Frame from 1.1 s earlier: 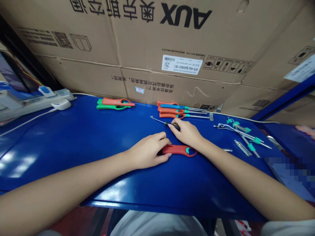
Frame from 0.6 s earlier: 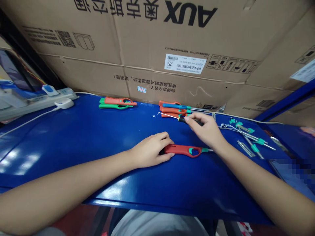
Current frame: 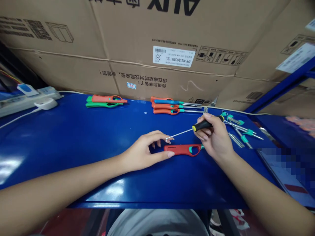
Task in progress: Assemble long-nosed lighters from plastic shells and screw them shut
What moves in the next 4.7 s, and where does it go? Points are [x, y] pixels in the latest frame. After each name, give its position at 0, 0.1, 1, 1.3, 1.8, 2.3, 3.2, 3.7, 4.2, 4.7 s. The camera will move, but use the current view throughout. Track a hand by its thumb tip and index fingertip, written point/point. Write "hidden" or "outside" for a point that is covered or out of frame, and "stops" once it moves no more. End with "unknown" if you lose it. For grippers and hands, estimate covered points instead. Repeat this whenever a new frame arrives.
black and yellow screwdriver: [198, 127] [200, 130] [196, 124] [195, 117] [195, 125] [194, 128] [194, 134] [190, 139] [188, 140] [189, 134]
left hand: [173, 156]/[174, 142] [173, 149]/[171, 144] [170, 146]/[171, 144] [170, 146]/[170, 144] [171, 148]/[170, 141] [172, 149]/[171, 141] [170, 159]/[176, 144] [169, 161]/[175, 149] stops
right hand: [203, 113]/[200, 123] [205, 114]/[203, 124] [209, 105]/[202, 118] [201, 112]/[201, 109] [200, 115]/[203, 110] [198, 118]/[204, 113] [193, 133]/[211, 112] [187, 142]/[205, 119] [183, 146]/[201, 124] [183, 141]/[194, 117]

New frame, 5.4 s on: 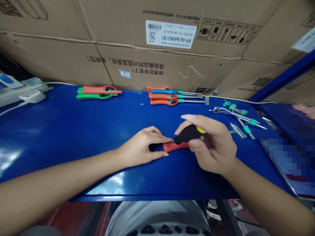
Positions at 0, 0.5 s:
black and yellow screwdriver: [184, 136] [192, 140]

